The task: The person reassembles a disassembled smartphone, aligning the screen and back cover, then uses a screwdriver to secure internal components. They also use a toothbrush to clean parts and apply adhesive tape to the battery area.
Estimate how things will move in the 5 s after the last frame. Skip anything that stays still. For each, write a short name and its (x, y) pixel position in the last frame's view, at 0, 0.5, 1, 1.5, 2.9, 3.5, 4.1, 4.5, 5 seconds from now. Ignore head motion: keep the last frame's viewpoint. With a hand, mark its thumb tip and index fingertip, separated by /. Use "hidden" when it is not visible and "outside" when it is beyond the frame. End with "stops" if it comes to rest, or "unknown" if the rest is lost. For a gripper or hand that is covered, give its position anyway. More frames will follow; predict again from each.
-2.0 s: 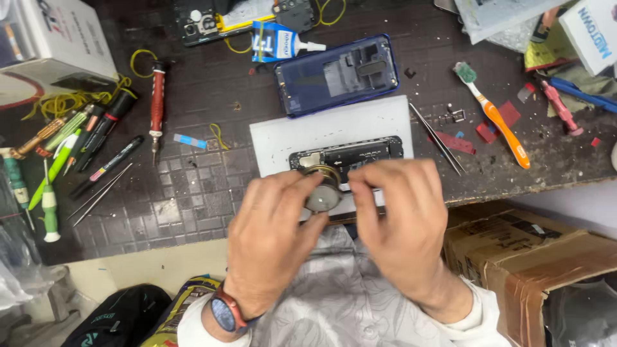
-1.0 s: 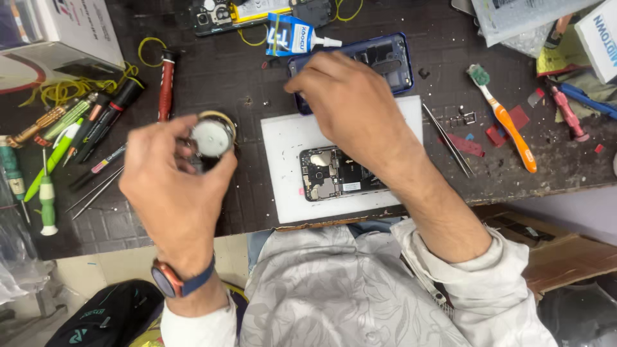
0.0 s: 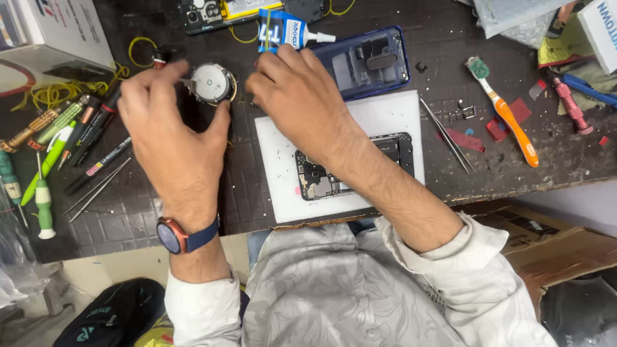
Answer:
left hand: (223, 112)/(185, 75) (228, 113)/(197, 83) (263, 127)/(274, 125) (249, 154)/(252, 148) (229, 190)/(226, 183) (224, 199)/(216, 187) (275, 207)/(275, 195) (231, 210)/(224, 206) (243, 207)/(227, 193)
right hand: (258, 103)/(258, 91) (250, 106)/(253, 97) (275, 119)/(276, 114) (266, 152)/(269, 142) (266, 173)/(266, 166) (269, 185)/(270, 178) (280, 200)/(288, 196) (254, 188)/(249, 177) (246, 191)/(244, 178)

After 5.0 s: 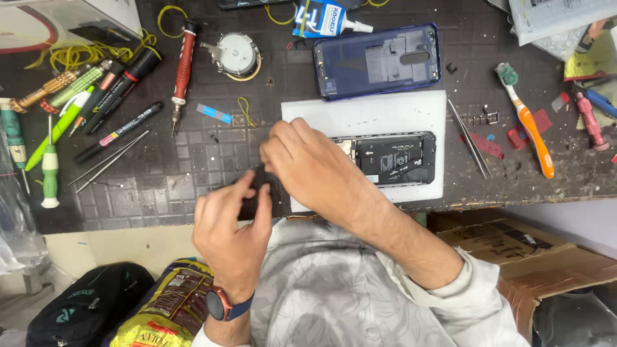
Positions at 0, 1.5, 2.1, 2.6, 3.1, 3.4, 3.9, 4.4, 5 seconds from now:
pink precision screwdriver: (590, 120) (590, 120) (590, 120) (611, 122) (607, 139) (604, 148) outside outside (546, 260)
blue utility knife: (602, 104) (602, 104) (602, 104) (616, 110) (616, 117) stops
left hand: (262, 188)/(250, 172) (196, 153)/(190, 148) (236, 66)/(234, 56) (235, 130)/(231, 114) (258, 165)/(251, 159) (252, 166)/(243, 160) (249, 176)/(245, 172) (326, 196)/(341, 210) (401, 216)/(411, 231)
right hand: (270, 171)/(271, 158) (272, 178)/(273, 157) (588, 159)/(611, 145) (599, 159)/(596, 151) unknown

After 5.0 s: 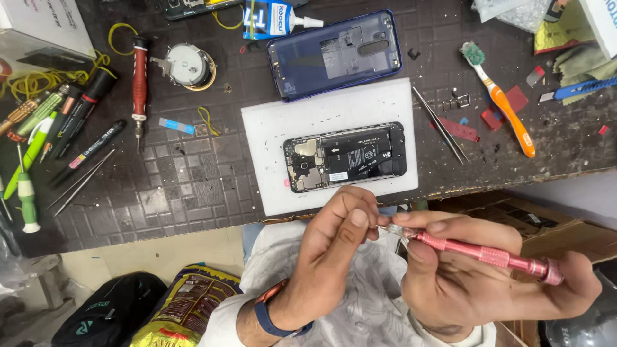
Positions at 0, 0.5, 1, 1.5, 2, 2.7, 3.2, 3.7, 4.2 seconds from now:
pink precision screwdriver: (472, 252) (464, 258) (477, 221) (495, 154) (458, 140) (457, 137) (439, 134) (439, 131) (433, 132)
left hand: (360, 212)/(375, 226) (363, 213)/(370, 223) (342, 207)/(374, 204) (392, 184)/(399, 157) (390, 175)/(397, 157) (390, 179)/(397, 160) (390, 179)/(398, 159) stops
right hand: (420, 230)/(559, 253) (402, 234)/(534, 256) (432, 215)/(561, 217) (451, 151)/(563, 160) (420, 146)/(508, 133) (422, 144)/(505, 129) (429, 145)/(467, 131) (439, 146)/(471, 133) (438, 148)/(484, 134)

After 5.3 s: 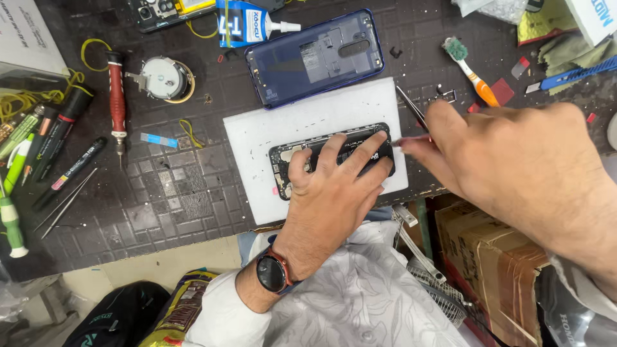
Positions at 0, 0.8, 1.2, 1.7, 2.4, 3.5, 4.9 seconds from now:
pink precision screwdriver: (415, 141) (414, 133) (430, 150) (439, 151) (478, 237) (451, 282) (450, 189)
left hand: (378, 185)/(386, 161) (376, 186)/(381, 170) (209, 212)/(193, 212) (198, 206)/(191, 206) (302, 227)/(327, 242) (350, 225)/(359, 236) (367, 188)/(390, 165)
right hand: (422, 156)/(465, 137) (416, 145)/(426, 124) (416, 154)/(438, 140) (423, 153)/(459, 138) (445, 237)/(575, 214) (390, 250)/(524, 268) (420, 179)/(488, 180)

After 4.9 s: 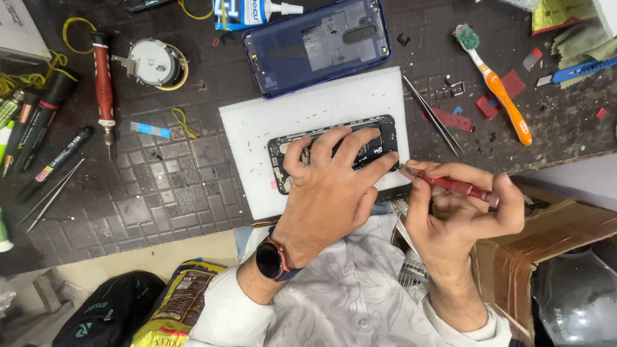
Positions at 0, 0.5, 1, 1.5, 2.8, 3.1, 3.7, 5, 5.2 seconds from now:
pink precision screwdriver: (453, 185) (448, 185) (412, 177) (423, 177) (424, 178) (429, 176) (428, 177) (501, 87) (498, 88)
left hand: (368, 183)/(391, 159) (366, 183)/(391, 159) (367, 184)/(391, 158) (367, 186)/(390, 159) (367, 182)/(392, 157) (368, 184)/(393, 158) (368, 183)/(393, 158) (321, 198)/(288, 134) (320, 195)/(285, 134)
right hand: (422, 174)/(494, 176) (416, 175)/(482, 173) (416, 190)/(428, 180) (434, 192)/(468, 181) (435, 198)/(465, 182) (435, 192)/(467, 175) (429, 186)/(472, 184) (494, 122)/(504, 122) (478, 127)/(485, 128)

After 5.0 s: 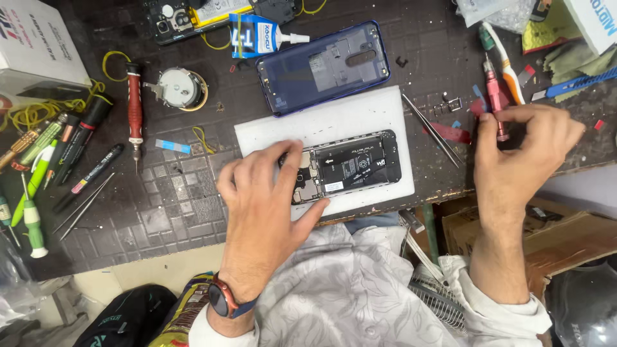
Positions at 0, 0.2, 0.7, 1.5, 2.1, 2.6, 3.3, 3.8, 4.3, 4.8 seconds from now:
opened black smartphone with black battery: (340, 167) (340, 167) (338, 172) (362, 205) (347, 176) (348, 206) (342, 167) stops
left hand: (327, 204)/(296, 145) (326, 202)/(293, 145) (324, 203)/(296, 153) (308, 309)/(314, 146) (357, 165)/(347, 130) (343, 218)/(327, 180) (303, 207)/(281, 158) stops
right hand: (492, 132)/(502, 132) (476, 137)/(482, 137) (355, 179)/(358, 134) (394, 197)/(374, 168) (372, 193)/(351, 186) (382, 194)/(378, 174) (371, 187)/(356, 159) (336, 142)/(336, 110) unknown

